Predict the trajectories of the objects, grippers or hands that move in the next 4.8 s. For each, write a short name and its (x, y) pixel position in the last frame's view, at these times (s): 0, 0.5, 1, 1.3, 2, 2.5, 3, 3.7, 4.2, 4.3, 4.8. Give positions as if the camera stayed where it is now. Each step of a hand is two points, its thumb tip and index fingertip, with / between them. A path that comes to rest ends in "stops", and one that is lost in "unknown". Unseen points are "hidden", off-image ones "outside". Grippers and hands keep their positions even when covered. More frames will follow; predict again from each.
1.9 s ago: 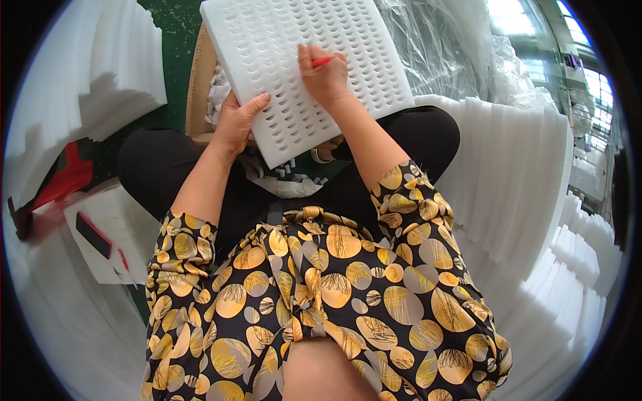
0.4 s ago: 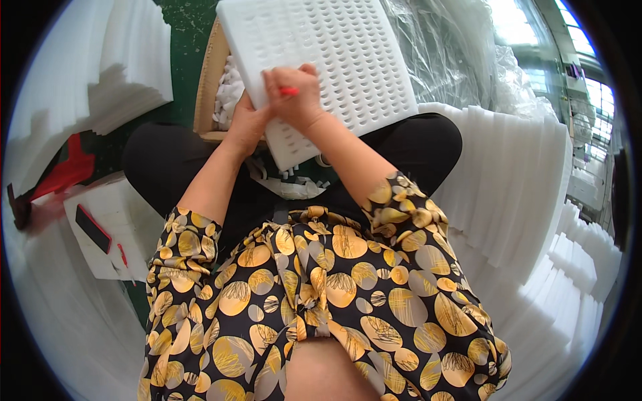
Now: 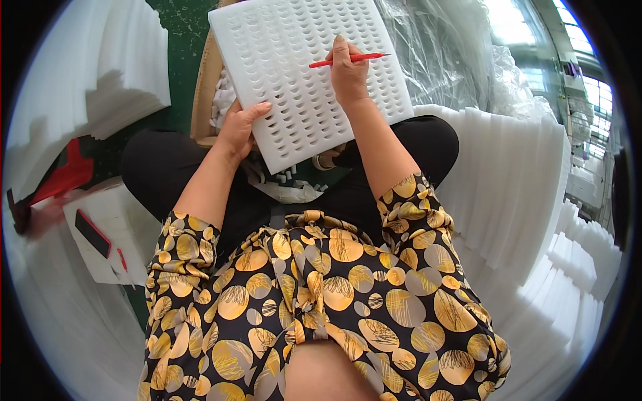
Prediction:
red pen: (349, 59) (325, 65) (292, 76) (283, 82) (328, 60) (311, 59) (311, 65) (341, 55) (309, 63) (317, 59) (292, 70)
left hand: (269, 104)/(268, 92) (268, 110)/(267, 94) (271, 104)/(268, 88) (274, 103)/(267, 82) (267, 95)/(263, 85) (270, 95)/(265, 84) (271, 94)/(266, 80) (267, 91)/(264, 81) (270, 95)/(266, 83) stops
right hand: (340, 38)/(331, 58) (313, 47)/(313, 71) (279, 58)/(285, 76) (262, 65)/(268, 81) (321, 42)/(319, 63) (293, 48)/(300, 68) (278, 54)/(283, 73) (324, 39)/(318, 60) (301, 47)/(304, 68) (296, 47)/(300, 68) (281, 51)/(282, 75)

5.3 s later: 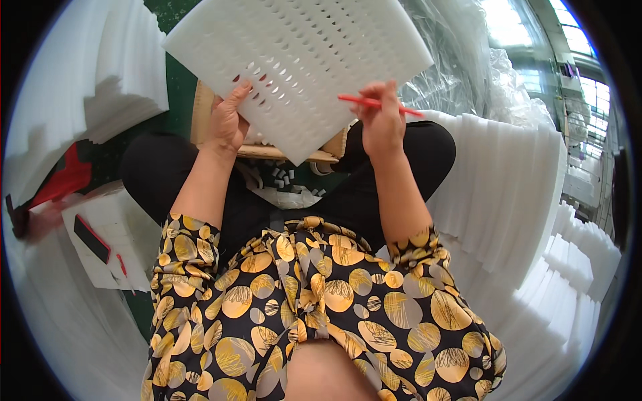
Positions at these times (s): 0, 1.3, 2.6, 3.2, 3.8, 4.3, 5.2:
white perforated foam sheet: (299, 50) (299, 28) (300, 35) (301, 66) stops
red pen: (379, 104) (341, 110) (373, 99) (417, 45) (334, 92) (310, 90) (311, 91)
left hand: (250, 86)/(250, 74) (232, 82)/(258, 68) (192, 81)/(209, 66) (245, 88)/(251, 79) (261, 109)/(266, 96) stops
right hand: (393, 84)/(367, 92) (342, 86)/(331, 81) (366, 78)/(359, 66) (399, 35)/(396, 35) (320, 74)/(319, 95) (300, 76)/(307, 92) (293, 78)/(299, 96)

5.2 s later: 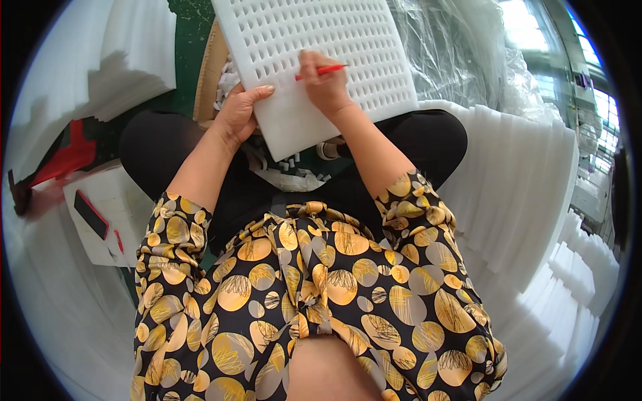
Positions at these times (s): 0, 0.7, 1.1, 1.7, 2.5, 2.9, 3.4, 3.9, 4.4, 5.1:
red pen: (322, 71) (307, 80) (302, 80) (363, 78) (353, 85) (356, 80) (347, 80) (323, 93) (311, 90) (301, 102)
left hand: (270, 90)/(273, 75) (271, 82)/(278, 74) (266, 74)/(280, 72) (261, 72)/(272, 70) (271, 82)/(270, 72) stops
right hand: (303, 56)/(309, 75) (294, 62)/(296, 79) (285, 67)/(289, 83) (358, 59)/(346, 74) (351, 62)/(345, 81) (342, 60)/(340, 81) (326, 62)/(324, 84) (300, 73)/(305, 90) (293, 73)/(297, 94) (274, 84)/(282, 98)

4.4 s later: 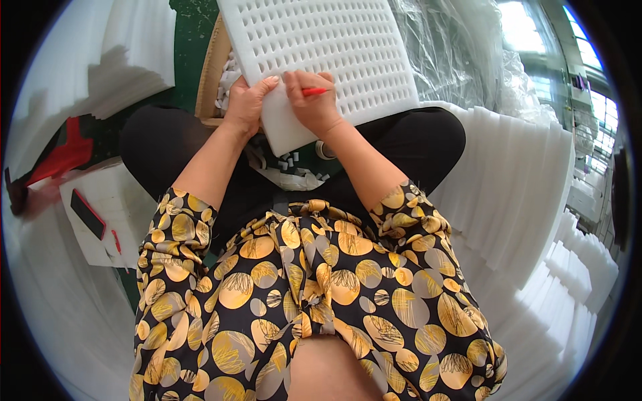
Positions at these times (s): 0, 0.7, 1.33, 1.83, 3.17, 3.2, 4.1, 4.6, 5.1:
red pen: (314, 91) (304, 103) (307, 98) (314, 93) (346, 91) (341, 93) (326, 97) (318, 95) (316, 97)
left hand: (275, 82)/(275, 72) (276, 81)/(277, 74) (267, 73)/(275, 68) (264, 68)/(270, 64) (269, 85)/(265, 71) (269, 85)/(265, 71) (276, 80)/(273, 69) (274, 77)/(273, 68) (264, 73)/(268, 69)
right hand: (296, 75)/(299, 95) (278, 84)/(285, 99) (286, 82)/(288, 96) (298, 76)/(299, 91) (326, 73)/(324, 92) (324, 73)/(322, 93) (312, 77)/(313, 95) (306, 75)/(306, 92) (296, 81)/(298, 96)

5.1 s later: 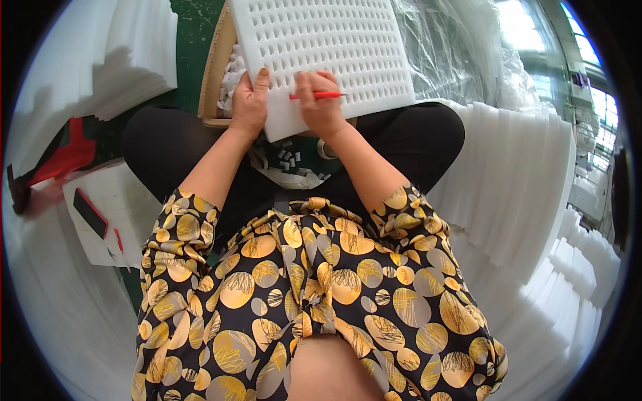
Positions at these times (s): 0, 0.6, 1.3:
red pen: (318, 95) (307, 100) (370, 97)
left hand: (266, 72)/(270, 68) (270, 71)/(273, 72) (279, 79)/(279, 76)
right hand: (298, 79)/(300, 94) (287, 81)/(289, 99) (367, 79)/(355, 94)

